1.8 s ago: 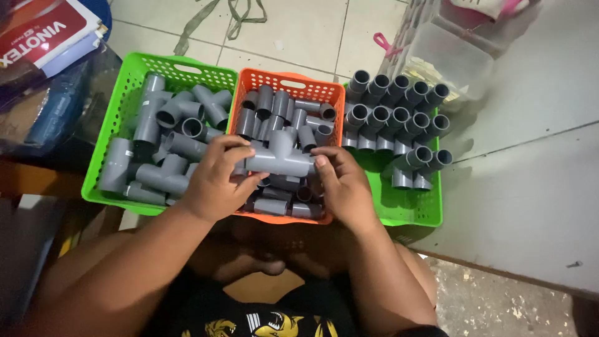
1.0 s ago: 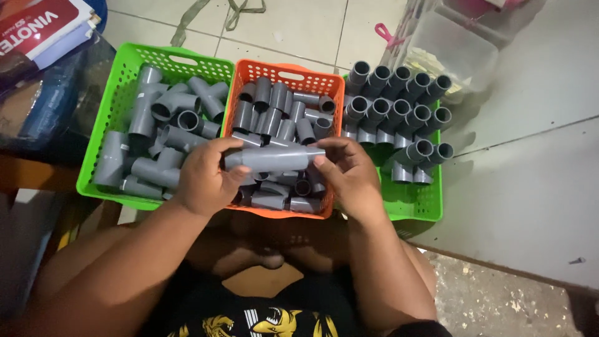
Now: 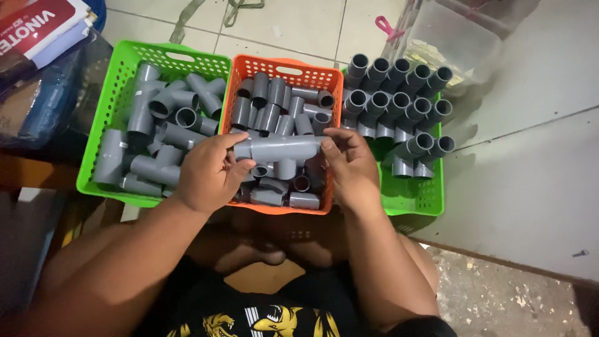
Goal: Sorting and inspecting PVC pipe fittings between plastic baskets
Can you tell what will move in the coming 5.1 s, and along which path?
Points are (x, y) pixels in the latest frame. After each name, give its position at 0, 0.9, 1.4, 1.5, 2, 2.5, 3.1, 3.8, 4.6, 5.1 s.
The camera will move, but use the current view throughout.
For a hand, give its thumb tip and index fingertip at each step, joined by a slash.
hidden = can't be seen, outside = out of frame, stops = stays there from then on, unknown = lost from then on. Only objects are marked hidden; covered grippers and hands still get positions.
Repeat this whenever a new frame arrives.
grey PVC tee fitting: (283, 149) (272, 160) (273, 162) (272, 161) (273, 158) (267, 160) (274, 169) (279, 161) (286, 157) (279, 158)
left hand: (253, 160)/(246, 138) (236, 157)/(239, 159) (248, 164)/(239, 150) (251, 163)/(239, 148) (247, 168)/(235, 148) (229, 149)/(229, 160) (265, 202)/(237, 157) (262, 135)/(258, 144) (252, 128)/(248, 157) (238, 123)/(262, 135)
right hand: (326, 143)/(326, 132) (309, 165)/(312, 141) (306, 164)/(301, 148) (307, 161)/(300, 149) (309, 162)/(305, 144) (301, 174)/(297, 158) (313, 160)/(311, 128) (307, 165)/(293, 148) (333, 158)/(315, 174) (303, 171)/(296, 143)

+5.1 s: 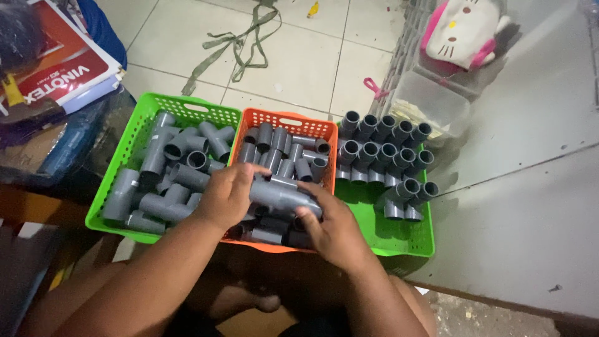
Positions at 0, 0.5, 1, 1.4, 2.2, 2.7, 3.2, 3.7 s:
left hand: (245, 166)/(265, 176) (250, 166)/(271, 173) (242, 160)/(262, 165) (269, 180)/(266, 174) (261, 168)/(255, 179) (265, 171)/(263, 183) (241, 166)/(257, 170) (274, 180)/(263, 174)
right hand: (302, 209)/(297, 184) (301, 203)/(305, 202) (304, 208)/(304, 178) (318, 195)/(315, 211) (306, 207)/(310, 171) (308, 197)/(307, 175) (309, 204)/(319, 176) (312, 199)/(320, 175)

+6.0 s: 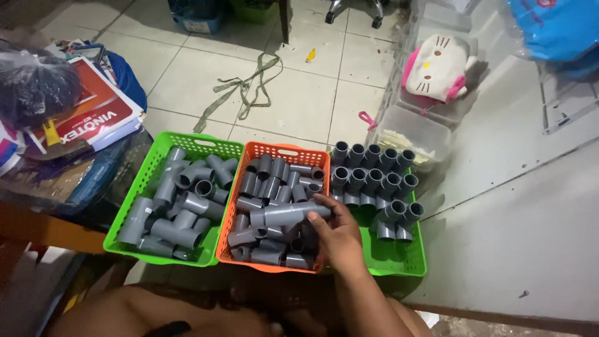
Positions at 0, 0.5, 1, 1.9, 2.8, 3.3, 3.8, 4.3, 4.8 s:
grey PVC tee fitting: (290, 214) (292, 219) (292, 217) (278, 207) (274, 212) (277, 216) (274, 215) (276, 217) (275, 211)
right hand: (310, 216)/(314, 199) (315, 218)/(318, 204) (315, 216)/(319, 201) (305, 216)/(308, 189) (301, 213)/(301, 207) (307, 216)/(308, 206) (302, 217)/(302, 221) (304, 217)/(306, 224) (307, 218)/(308, 199)

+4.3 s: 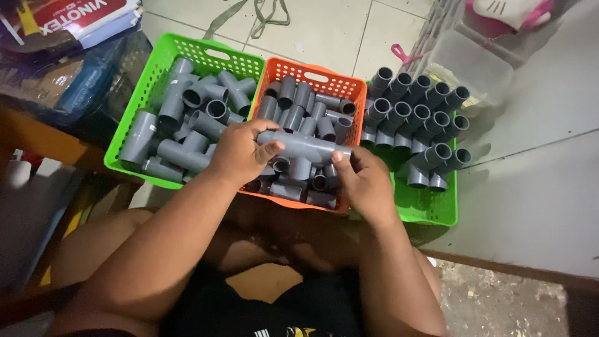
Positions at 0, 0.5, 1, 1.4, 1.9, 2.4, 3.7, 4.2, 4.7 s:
grey PVC tee fitting: (303, 151) (304, 144) (304, 140) (258, 129) (261, 133) (282, 151) (286, 147) (289, 150) (286, 155)
left hand: (286, 141)/(277, 130) (295, 144)/(280, 126) (294, 152)/(281, 122) (239, 142)/(228, 107) (242, 144)/(230, 112) (285, 170)/(277, 126) (270, 164)/(279, 110) (273, 164)/(287, 123) (272, 167)/(286, 129)
right hand: (336, 153)/(336, 162) (339, 155)/(341, 134) (342, 153)/(347, 130) (299, 143)/(306, 119) (308, 149)/(320, 122) (289, 172)/(295, 144) (317, 157)/(326, 137) (318, 167)/(325, 146) (322, 148)/(318, 145)

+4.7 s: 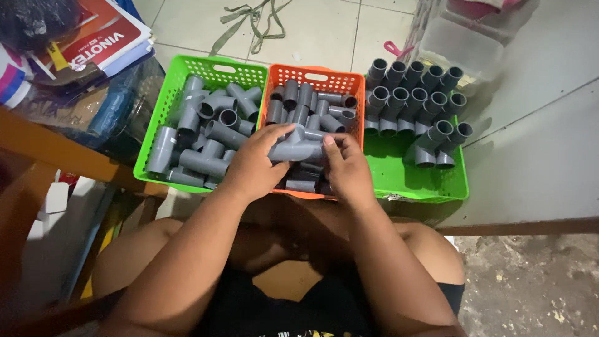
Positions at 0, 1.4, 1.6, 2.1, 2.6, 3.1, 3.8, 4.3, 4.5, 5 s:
grey PVC tee fitting: (297, 150) (301, 153) (301, 153) (301, 149) (302, 151) (295, 150) (290, 152) (297, 152) (302, 137) (313, 132)
left hand: (284, 161)/(294, 125) (288, 165)/(296, 128) (288, 166)/(295, 129) (288, 164)/(292, 128) (298, 169)/(295, 133) (296, 163)/(293, 132) (294, 171)/(284, 127) (284, 167)/(292, 136) (287, 149)/(306, 121) (298, 146)/(311, 109)
right hand: (329, 139)/(325, 138) (322, 147)/(321, 143) (321, 147)/(320, 143) (320, 142)/(319, 138) (316, 146)/(315, 139) (312, 150)/(309, 143) (311, 147)/(308, 142) (312, 147)/(309, 140) (323, 142)/(319, 129) (340, 134)/(335, 116)

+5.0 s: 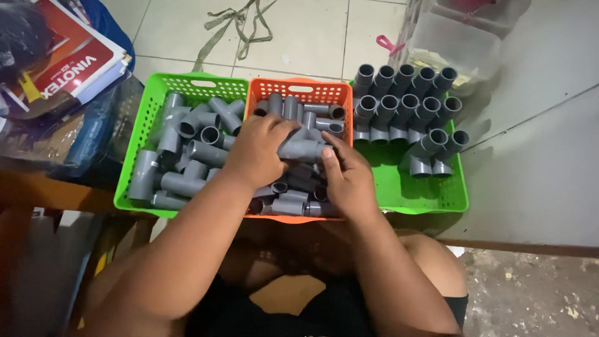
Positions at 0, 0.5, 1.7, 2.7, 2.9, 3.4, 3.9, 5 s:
grey PVC tee fitting: (299, 148) (298, 142) (296, 120) (296, 120) (296, 120) (297, 142) (296, 153) (302, 152)
left hand: (287, 161)/(297, 123) (280, 154)/(292, 115) (312, 195)/(331, 111) (335, 190)/(348, 140) (329, 184)/(330, 157) (305, 181)/(299, 129) (294, 167)/(285, 120) (291, 163)/(284, 135)
right hand: (328, 150)/(321, 131) (323, 155)/(322, 129) (316, 205)/(322, 125) (243, 280)/(241, 225) (297, 206)/(291, 156) (316, 174)/(322, 147) (315, 169)/(320, 144) (329, 163)/(332, 137)

